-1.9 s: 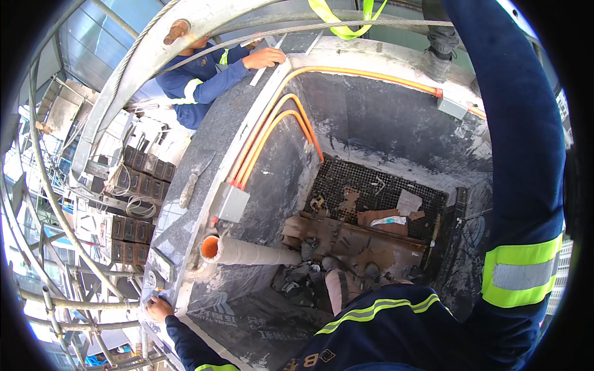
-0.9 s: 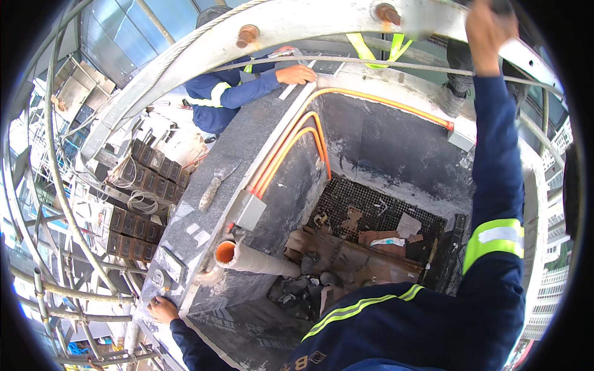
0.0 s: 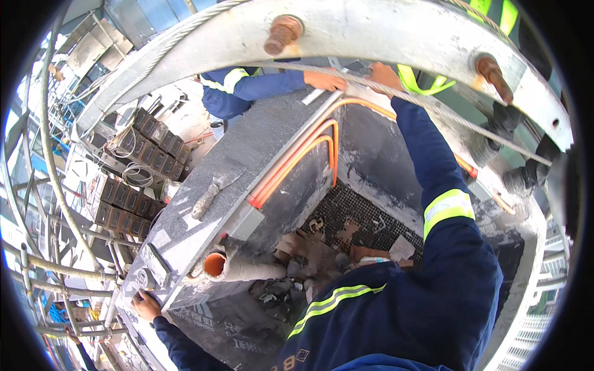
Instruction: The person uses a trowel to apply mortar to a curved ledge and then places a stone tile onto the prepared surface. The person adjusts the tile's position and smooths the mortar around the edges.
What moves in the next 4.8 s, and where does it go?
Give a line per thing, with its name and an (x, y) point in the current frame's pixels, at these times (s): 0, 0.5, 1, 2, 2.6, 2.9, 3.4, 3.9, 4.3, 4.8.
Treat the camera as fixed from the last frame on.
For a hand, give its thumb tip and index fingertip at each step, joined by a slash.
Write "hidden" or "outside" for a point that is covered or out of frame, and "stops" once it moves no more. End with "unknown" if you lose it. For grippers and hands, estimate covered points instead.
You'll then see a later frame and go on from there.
narrow wooden-handled putty knife: hidden hidden hidden hidden hidden hidden (374, 185) (340, 219) (344, 205) (406, 85)
right hand: (367, 74)/(372, 68) (310, 60)/(313, 50) (361, 54)/(365, 46) (386, 67)/(390, 60) (384, 75)/(386, 71) (367, 57)/(370, 56) (374, 189)/(373, 189) (350, 223)/(346, 216) (362, 207)/(356, 203) (405, 99)/(410, 85)

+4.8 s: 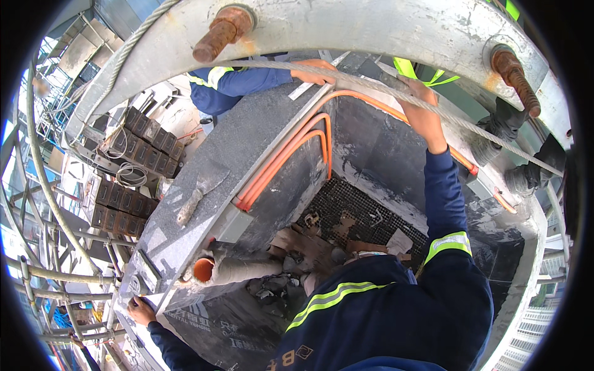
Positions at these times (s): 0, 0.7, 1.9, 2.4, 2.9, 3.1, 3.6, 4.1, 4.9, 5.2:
narrow wooden-handled putty knife: (396, 77) (395, 64) (365, 195) (370, 100) (363, 92) (375, 83) (374, 85) (379, 98) (272, 125) (235, 143)
right hand: (396, 92)/(401, 77) (393, 61)/(393, 51) (373, 196)/(373, 191) (379, 103)/(372, 103) (369, 93)/(363, 95) (379, 82)/(375, 86) (380, 87)/(375, 91) (389, 105)/(380, 107) (277, 126)/(272, 123) (273, 178)/(280, 159)

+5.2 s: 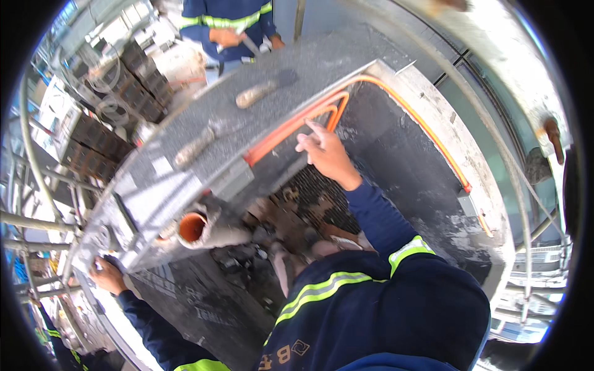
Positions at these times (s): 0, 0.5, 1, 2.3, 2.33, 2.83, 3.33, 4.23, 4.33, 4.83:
dark speckled granite tile: (379, 46) (379, 46) (379, 46) (370, 71) (370, 73) (368, 68) stops
right hand: (299, 138)/(306, 121) (375, 154)/(383, 142) (427, 53)/(433, 43) (421, 84)/(421, 78) (420, 83)/(420, 76) (402, 76)/(406, 67) (406, 70)/(409, 64) (408, 74)/(411, 68) (409, 75)/(412, 68) (410, 67)/(410, 61)

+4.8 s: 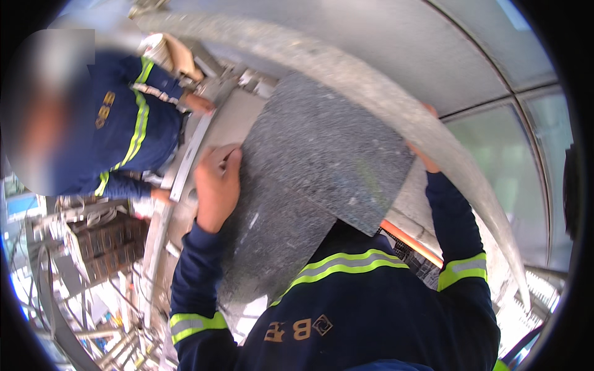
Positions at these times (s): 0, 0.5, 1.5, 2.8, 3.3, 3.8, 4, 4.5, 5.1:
dark speckled granite tile: (329, 151) (331, 156) (327, 147) (334, 153) (325, 144) (325, 151) (322, 148) (324, 164) (323, 159)
left hand: (236, 153)/(237, 147) (244, 143)/(243, 131) (266, 95)/(270, 87) (264, 115)/(254, 115) (250, 127)/(248, 117) (247, 132)/(245, 117) (245, 130)/(243, 115) (242, 152)/(238, 150) (234, 170)/(230, 161)
right hand: (408, 129)/(407, 107) (386, 117)/(389, 106) (394, 151)/(405, 122) (396, 143)/(411, 112) (382, 147)/(405, 119) (381, 150)/(404, 120) (382, 146)/(404, 118) (399, 142)/(407, 121) (401, 142)/(408, 119)

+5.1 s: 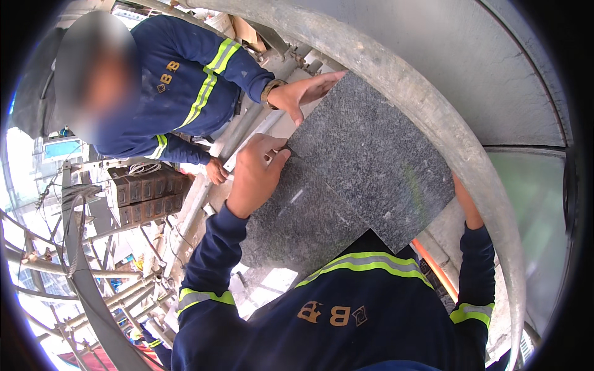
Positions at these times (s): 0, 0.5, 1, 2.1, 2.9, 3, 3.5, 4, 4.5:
dark speckled granite tile: (373, 161) (373, 160) (380, 160) (401, 144) (393, 166) (396, 164) (387, 164) (387, 164) (385, 154)
left hand: (285, 154)/(283, 145) (287, 152)/(283, 144) (288, 138)/(284, 135) (320, 127)/(307, 124) (328, 98)/(310, 102) (331, 96)/(313, 102) (326, 98)/(313, 103) (322, 101)/(312, 103) (312, 117)/(300, 114)
right hand: (452, 163)/(464, 142) (454, 163)/(465, 145) (454, 163)/(468, 144) (469, 157)/(476, 144) (437, 233)/(430, 220) (437, 230)/(431, 226) (439, 229)/(425, 218) (439, 230)/(439, 206) (458, 160)/(468, 140)

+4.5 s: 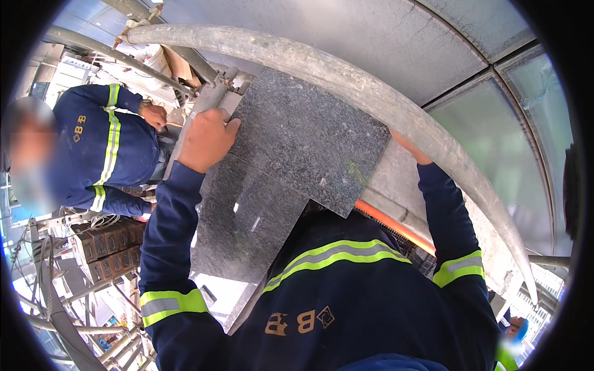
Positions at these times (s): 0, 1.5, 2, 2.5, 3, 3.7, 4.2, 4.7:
dark speckled granite tile: (311, 139) (332, 141) (323, 161) (264, 196) (212, 227) (181, 272) (191, 279) (188, 261)
left hand: (236, 122)/(226, 123) (262, 111)/(252, 111) (247, 138)/(234, 151) (174, 214)/(178, 227) (148, 237)/(164, 235) (148, 256)/(142, 245) (168, 339)/(150, 266) (108, 293)/(95, 263)
right hand: (388, 127)/(392, 105) (404, 148)/(407, 121) (414, 145)/(398, 133) (344, 154)/(332, 136) (287, 252)/(276, 211) (276, 288)/(273, 263) (264, 288)/(258, 264) (272, 284)/(267, 252)

